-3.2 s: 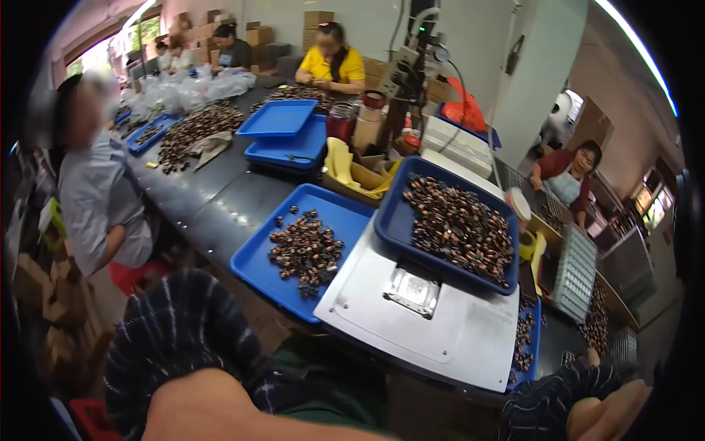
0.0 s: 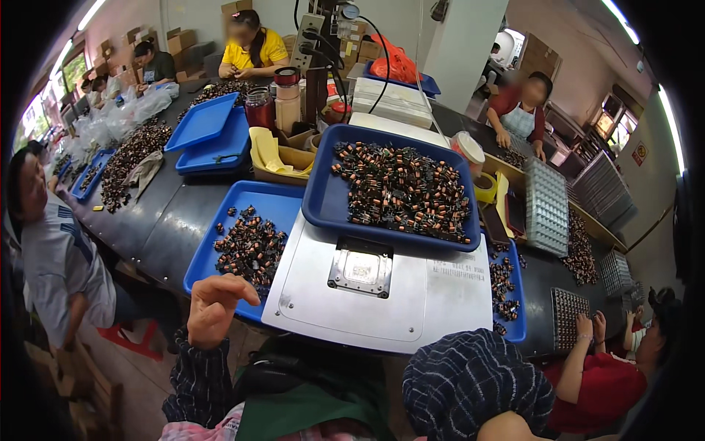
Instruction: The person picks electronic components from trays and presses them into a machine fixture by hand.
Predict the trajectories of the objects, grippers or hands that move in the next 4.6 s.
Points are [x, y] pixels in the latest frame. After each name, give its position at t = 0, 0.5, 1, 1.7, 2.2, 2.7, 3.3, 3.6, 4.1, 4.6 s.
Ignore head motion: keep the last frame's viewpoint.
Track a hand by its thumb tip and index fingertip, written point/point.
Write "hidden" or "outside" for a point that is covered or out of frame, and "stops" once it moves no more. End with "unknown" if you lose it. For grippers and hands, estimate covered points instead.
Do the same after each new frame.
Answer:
small black copper-coil inductor: hidden hidden hidden hidden hidden hidden hidden [409, 209] [382, 253] [377, 262]
left hand: [217, 311]/[242, 285] [209, 308]/[229, 281] [238, 292]/[247, 278] [366, 204]/[366, 176] [362, 213]/[358, 201] [358, 217]/[354, 204] [346, 210]/[348, 200] [339, 194]/[346, 186] [341, 211]/[347, 203] [346, 223]/[352, 214]

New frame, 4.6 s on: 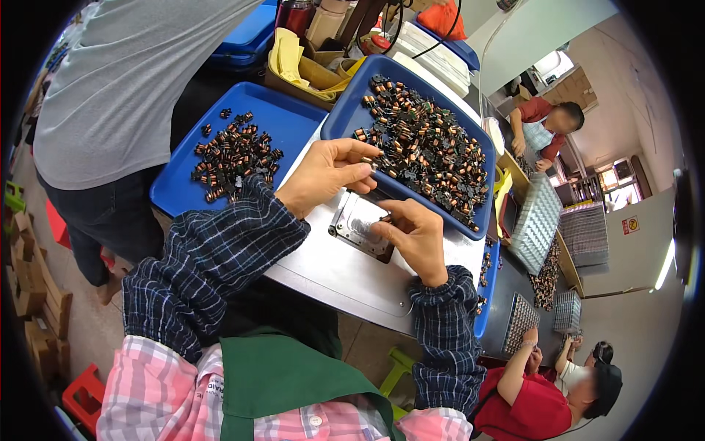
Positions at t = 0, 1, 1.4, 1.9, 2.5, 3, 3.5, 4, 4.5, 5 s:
small black copper-coil inductor: [369, 162] [370, 173] [365, 195] [366, 221] [358, 195] hidden hidden hidden hidden hidden
small black copper-coil inductor: [384, 219] [363, 221] [396, 205] hidden hidden hidden hidden hidden hidden hidden
small black copper-coil inductor: hidden hidden hidden hidden [460, 217] [432, 201] [378, 217] [368, 219] hidden hidden
small black copper-coil inductor: hidden hidden hidden hidden hidden hidden [374, 138] [367, 158] [373, 180] [370, 221]
left hand: [370, 166]/[378, 158] [369, 173]/[376, 165] [359, 199]/[372, 188] [363, 220]/[371, 215] [348, 196]/[359, 188] [373, 160]/[365, 149] [375, 144]/[377, 137] [372, 160]/[373, 152] [372, 187]/[379, 177] [365, 221]/[377, 216]
right hand: [376, 230]/[376, 209] [371, 224]/[364, 214] [402, 210]/[399, 199] [444, 196]/[450, 192] [453, 225]/[455, 209] [439, 192]/[428, 177] [382, 222]/[379, 210] [372, 221]/[370, 213] [409, 156]/[411, 151] [419, 173]/[415, 156]

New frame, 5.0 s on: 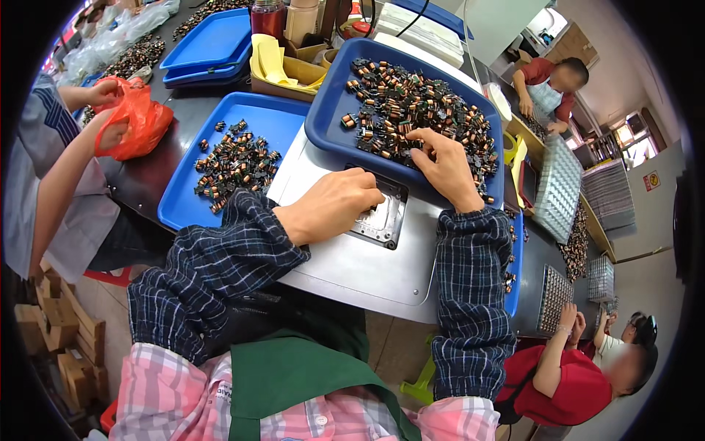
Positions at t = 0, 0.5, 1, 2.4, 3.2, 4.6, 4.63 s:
small black copper-coil inductor: hidden hidden [422, 144] [418, 201] [418, 202] [378, 214] [378, 213]
left hand: [367, 208]/[379, 200] [363, 205]/[375, 203] [270, 154]/[271, 140] [390, 152]/[383, 153] [397, 159]/[393, 158] [355, 132]/[366, 116] [355, 131]/[365, 115]
right hand: [418, 149]/[411, 132] [406, 138]/[421, 138] [416, 147]/[416, 136] [420, 208]/[416, 194] [421, 204]/[422, 192] [383, 220]/[380, 205] [382, 220]/[379, 206]

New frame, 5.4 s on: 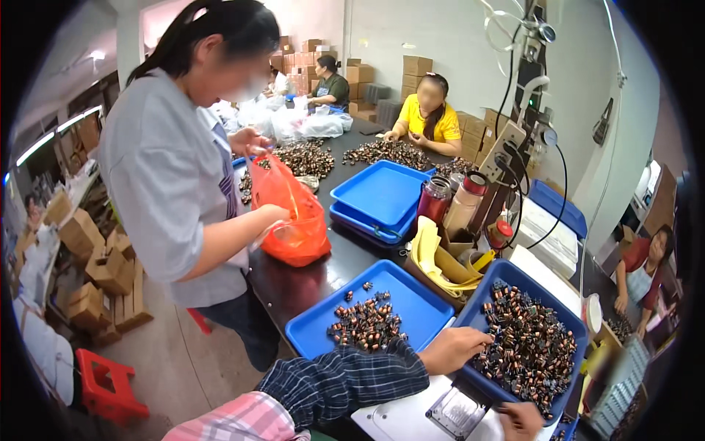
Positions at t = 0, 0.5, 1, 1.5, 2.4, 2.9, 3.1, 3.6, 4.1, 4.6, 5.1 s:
small black copper-coil inductor: hidden hidden hidden hidden hidden hidden hidden [478, 367] [463, 405] [462, 378] [373, 338]
small black copper-coil inductor: hidden hidden hidden hidden hidden hidden hidden [531, 380] [521, 385] [476, 398] [461, 404]
left hand: [482, 349]/[489, 339] [480, 349]/[489, 338] [480, 350]/[489, 339] [480, 350]/[489, 339] [487, 344]/[489, 339] [490, 341]/[493, 337] [492, 339]/[494, 334] [467, 372]/[483, 360] [457, 405]/[471, 403] [456, 380]/[470, 374] [370, 340]/[378, 331]
right hand: [506, 412]/[512, 403] [553, 439]/[560, 434] [576, 415]/[582, 411] [563, 394]/[569, 379] [562, 395]/[567, 382] [571, 385]/[577, 379] [582, 375]/[577, 376] [546, 371]/[536, 364] [530, 386]/[525, 374] [478, 404]/[480, 392] [467, 407]/[465, 396]

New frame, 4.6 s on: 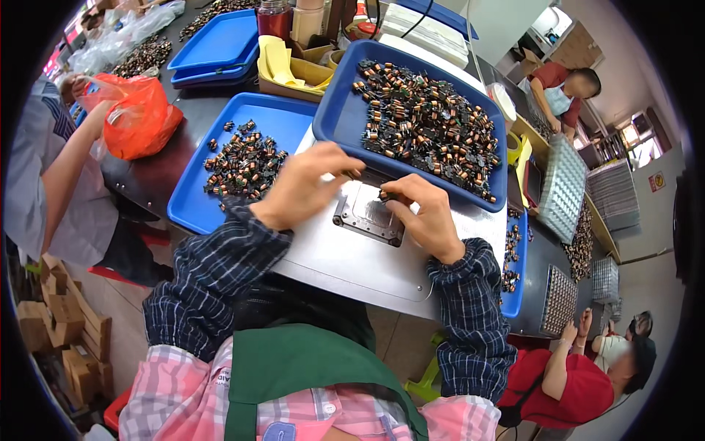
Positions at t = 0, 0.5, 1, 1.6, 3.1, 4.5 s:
small black copper-coil inductor: [352, 173] [251, 180] hidden hidden hidden hidden
small black copper-coil inductor: [386, 195] [372, 207] [394, 178] hidden hidden hidden
small black copper-coil inductor: hidden hidden hidden [361, 136] [374, 203] [243, 184]
small black copper-coil inductor: hidden hidden hidden [475, 179] [402, 179] [379, 199]
left hand: [347, 179]/[359, 165] [249, 184]/[252, 170] [349, 132]/[354, 118] [361, 140]/[356, 136] [370, 202]/[375, 198] [242, 187]/[242, 178]
right hand: [393, 202]/[387, 186] [380, 208]/[371, 196] [407, 178]/[401, 169] [469, 178]/[480, 181] [403, 187]/[402, 175] [378, 202]/[377, 194]

